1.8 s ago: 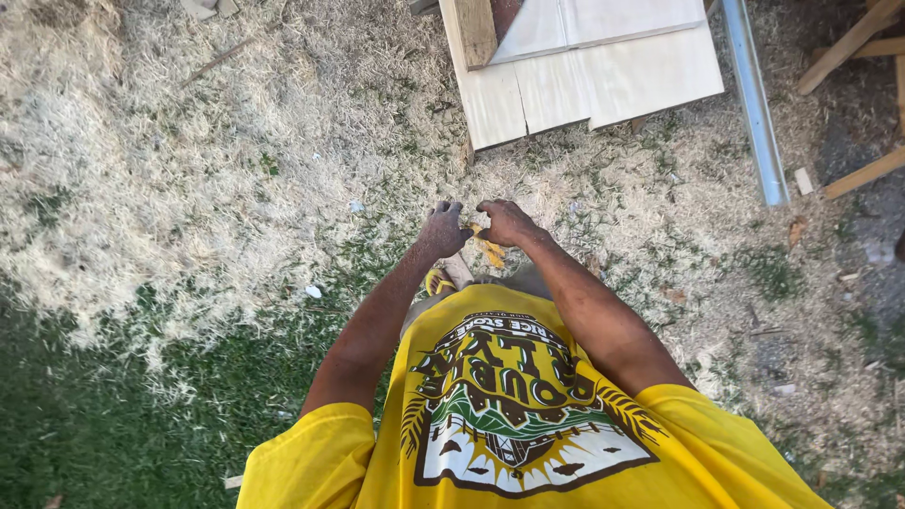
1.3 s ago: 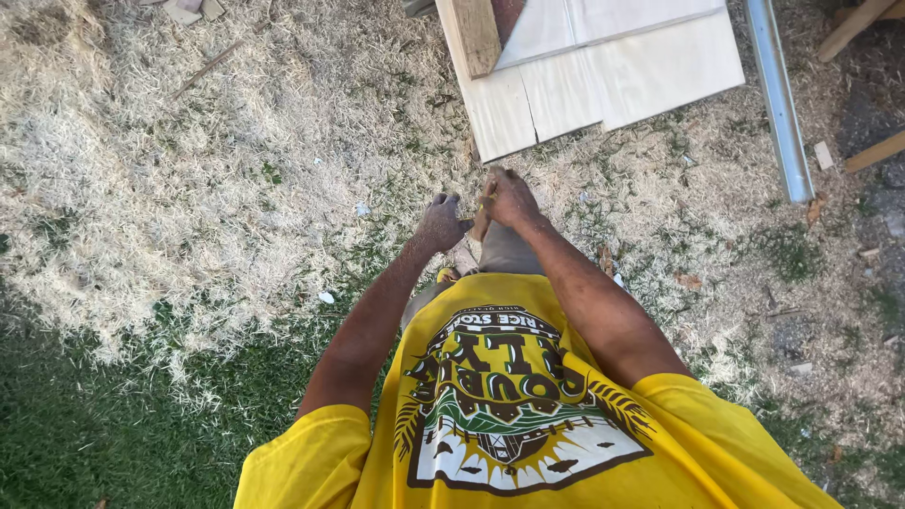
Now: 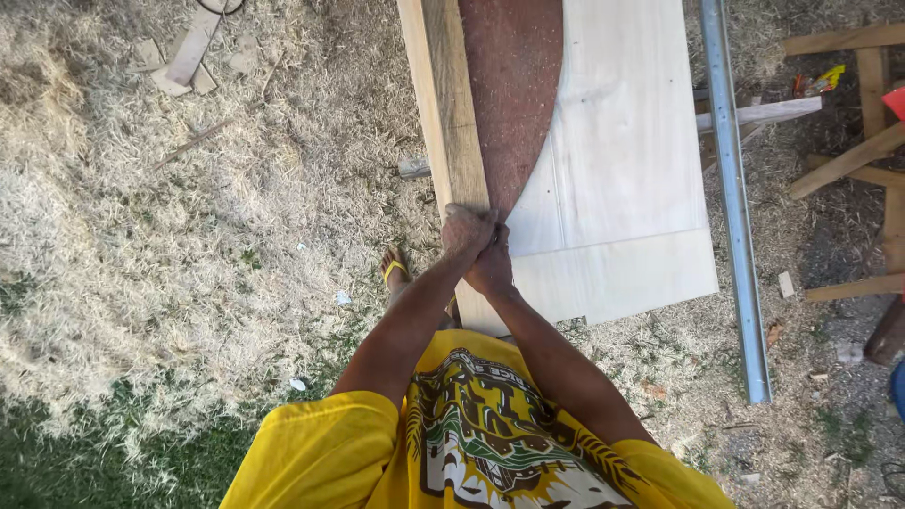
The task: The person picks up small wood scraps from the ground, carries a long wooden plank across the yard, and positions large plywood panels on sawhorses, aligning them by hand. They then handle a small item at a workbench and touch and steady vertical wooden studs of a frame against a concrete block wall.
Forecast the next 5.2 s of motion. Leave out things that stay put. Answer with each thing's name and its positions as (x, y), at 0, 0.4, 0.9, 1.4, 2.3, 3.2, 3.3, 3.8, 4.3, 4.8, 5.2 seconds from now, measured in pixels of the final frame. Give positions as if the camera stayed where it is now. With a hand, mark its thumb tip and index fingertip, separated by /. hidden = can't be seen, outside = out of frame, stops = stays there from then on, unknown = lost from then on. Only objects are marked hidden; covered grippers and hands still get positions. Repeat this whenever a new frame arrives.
left hand: (497, 212)/(452, 211) (493, 218)/(458, 221) (493, 220)/(462, 220) (492, 226)/(463, 226) (490, 224)/(464, 223) (488, 224)/(458, 222) (488, 224)/(458, 222) (492, 223)/(457, 221) (484, 227)/(451, 210) (483, 267)/(454, 213) (481, 314)/(456, 256)
right hand: (450, 249)/(496, 205) (453, 259)/(485, 217) (455, 256)/(494, 219) (455, 259)/(492, 221) (445, 262)/(471, 223) (444, 264)/(482, 220) (445, 264)/(479, 221) (443, 258)/(490, 216) (449, 261)/(480, 228) (473, 288)/(500, 240) (487, 324)/(510, 277)

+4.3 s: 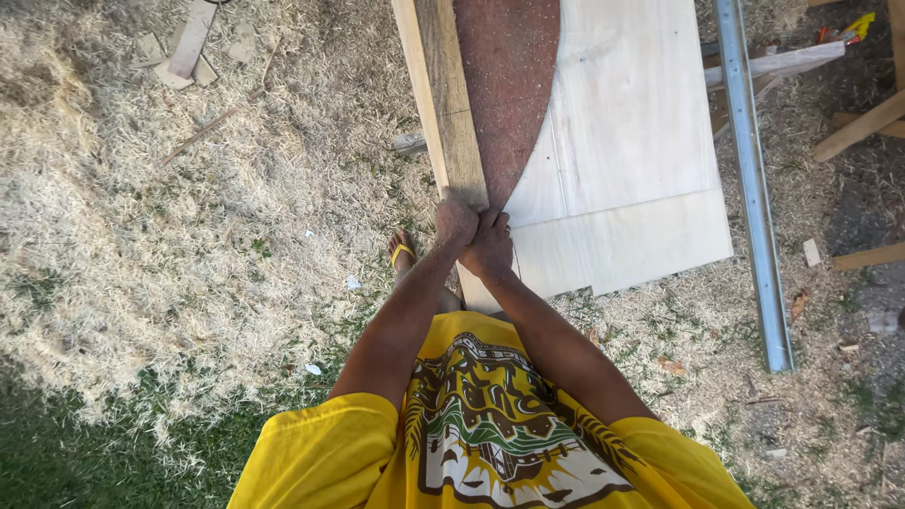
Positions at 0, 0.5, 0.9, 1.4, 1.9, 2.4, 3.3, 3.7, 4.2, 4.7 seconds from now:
left hand: (484, 201)/(450, 187) (485, 243)/(453, 190) (485, 290)/(456, 232) (488, 349)/(454, 312) (530, 342)/(501, 305) (587, 329)/(560, 286) (592, 315)/(551, 265) (601, 318)/(558, 266) (608, 318)/(567, 265) (596, 320)/(555, 269)
right hand: (450, 238)/(480, 203) (476, 264)/(501, 213) (492, 301)/(513, 251) (492, 359)/(500, 312) (531, 349)/(540, 300) (584, 329)/(597, 278) (596, 318)/(625, 253) (612, 311)/(639, 248) (607, 315)/(635, 252) (587, 317)/(609, 255)

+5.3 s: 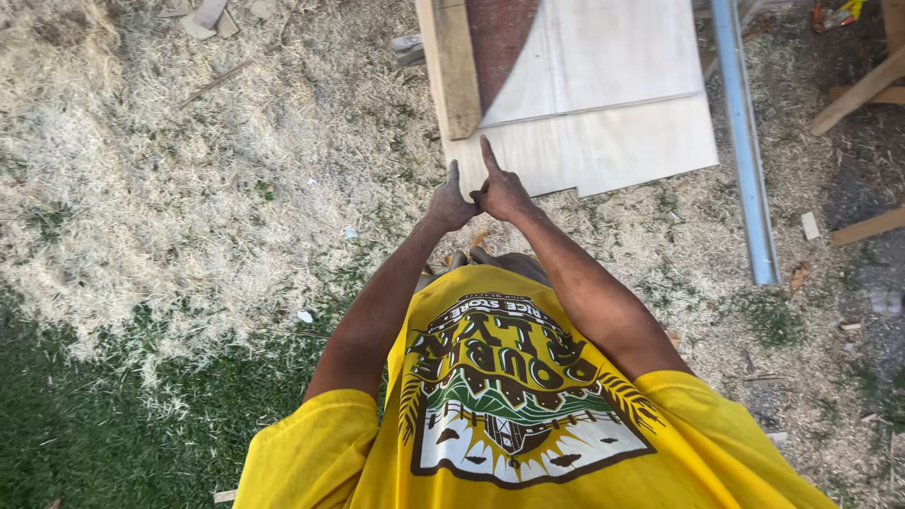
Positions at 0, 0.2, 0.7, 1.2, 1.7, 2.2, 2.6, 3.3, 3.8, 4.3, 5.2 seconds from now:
left hand: (486, 206)/(446, 156) (472, 205)/(442, 148) (491, 207)/(464, 147) (495, 201)/(466, 149) (526, 203)/(507, 148) (539, 214)/(522, 163) (548, 219)/(532, 175) (492, 188)/(474, 161) (352, 122)/(343, 130) (287, 65)/(286, 68) outside
right hand: (470, 196)/(484, 127) (456, 193)/(481, 129) (474, 189)/(503, 132) (478, 182)/(499, 127) (513, 183)/(544, 134) (527, 191)/(560, 149) (538, 197)/(565, 166) (479, 174)/(490, 152) (349, 102)/(353, 99) (279, 42)/(280, 35) outside

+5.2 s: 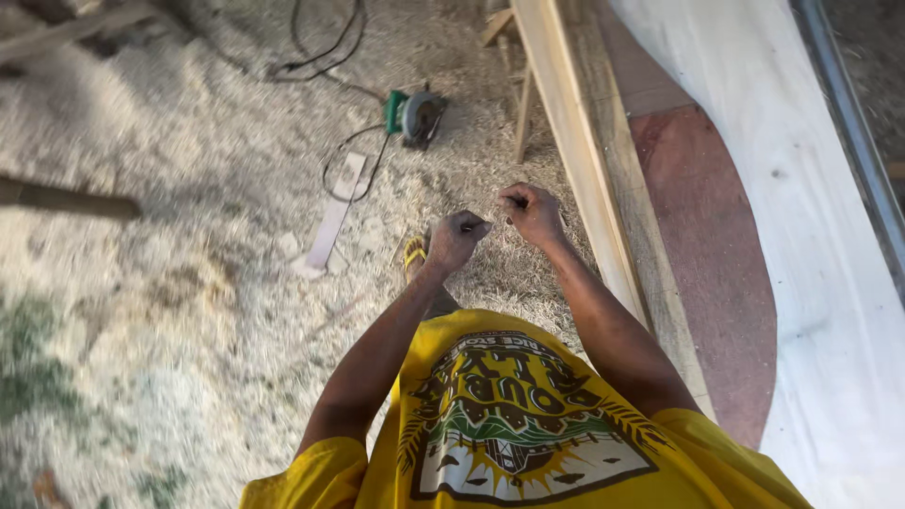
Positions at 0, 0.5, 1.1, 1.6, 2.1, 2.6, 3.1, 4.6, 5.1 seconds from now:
curved plywood template with wooden beam: (658, 163) (658, 163) (628, 139) (637, 123) (620, 170) (561, 297) (532, 416) outside outside
left hand: (492, 225)/(484, 223) (512, 155)/(504, 155) (575, 110)/(561, 110) (615, 80)/(602, 106) (621, 109)/(601, 87) (572, 241)/(566, 236) (565, 376)/(574, 362) outside outside
right hand: (499, 195)/(500, 189) (550, 142)/(589, 128) (588, 169)/(628, 137) (604, 155)/(641, 127) (645, 187)/(655, 180) (592, 360)/(612, 329) (525, 468)/(555, 460) outside outside

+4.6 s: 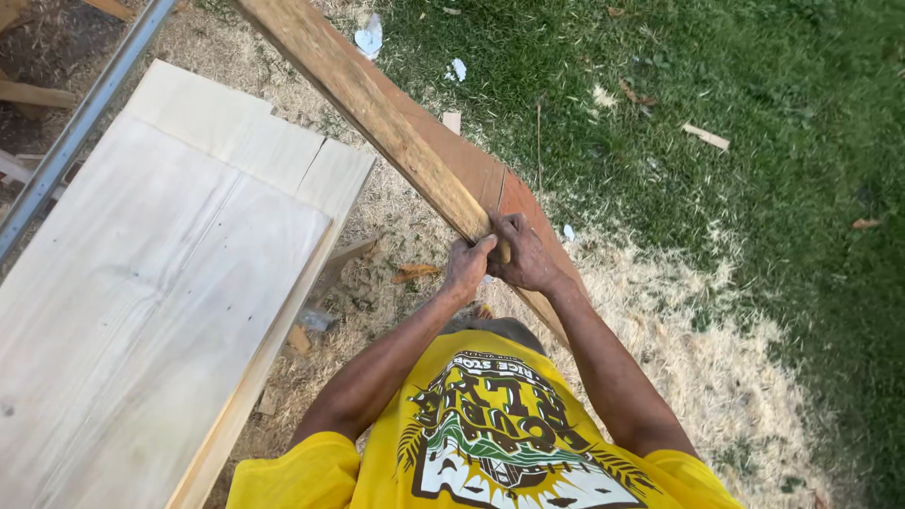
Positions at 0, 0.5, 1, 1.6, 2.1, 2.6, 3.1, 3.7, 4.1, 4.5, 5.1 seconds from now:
curved plywood template with wooden beam: (474, 198) (464, 85) outside outside outside outside outside outside outside outside outside
left hand: (493, 237)/(498, 234) (487, 152)/(487, 150) (412, 52)/(408, 51) (365, 47)/(361, 51) outside outside outside outside outside outside outside
right hand: (486, 272)/(493, 209) (485, 175)/(486, 121) (411, 73)/(396, 13) (375, 56)/(340, 7) outside outside outside outside outside outside outside

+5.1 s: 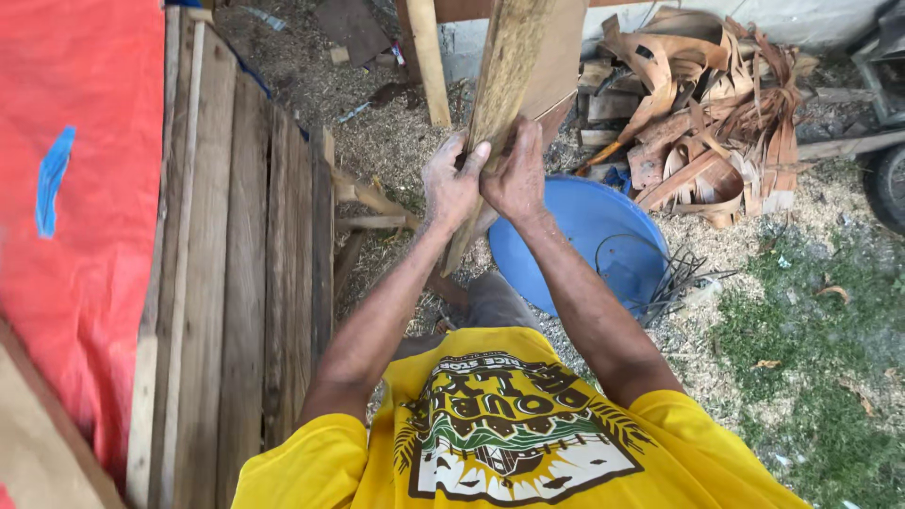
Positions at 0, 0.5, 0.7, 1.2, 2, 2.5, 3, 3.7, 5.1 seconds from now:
curved plywood template with wooden beam: (512, 113) (527, 1) outside outside outside outside outside hidden hidden
left hand: (487, 146)/(473, 132) (483, 60)/(471, 64) (482, 23)/(476, 26) outside (465, 37)/(454, 43) (526, 146)/(526, 146) (631, 287)/(630, 284) outside outside
right hand: (488, 148)/(511, 117) (485, 93)/(519, 54) (486, 47)/(514, 20) (475, 7)/outside (467, 38)/(476, 21) (530, 148)/(536, 135) (645, 282)/(656, 280) outside outside

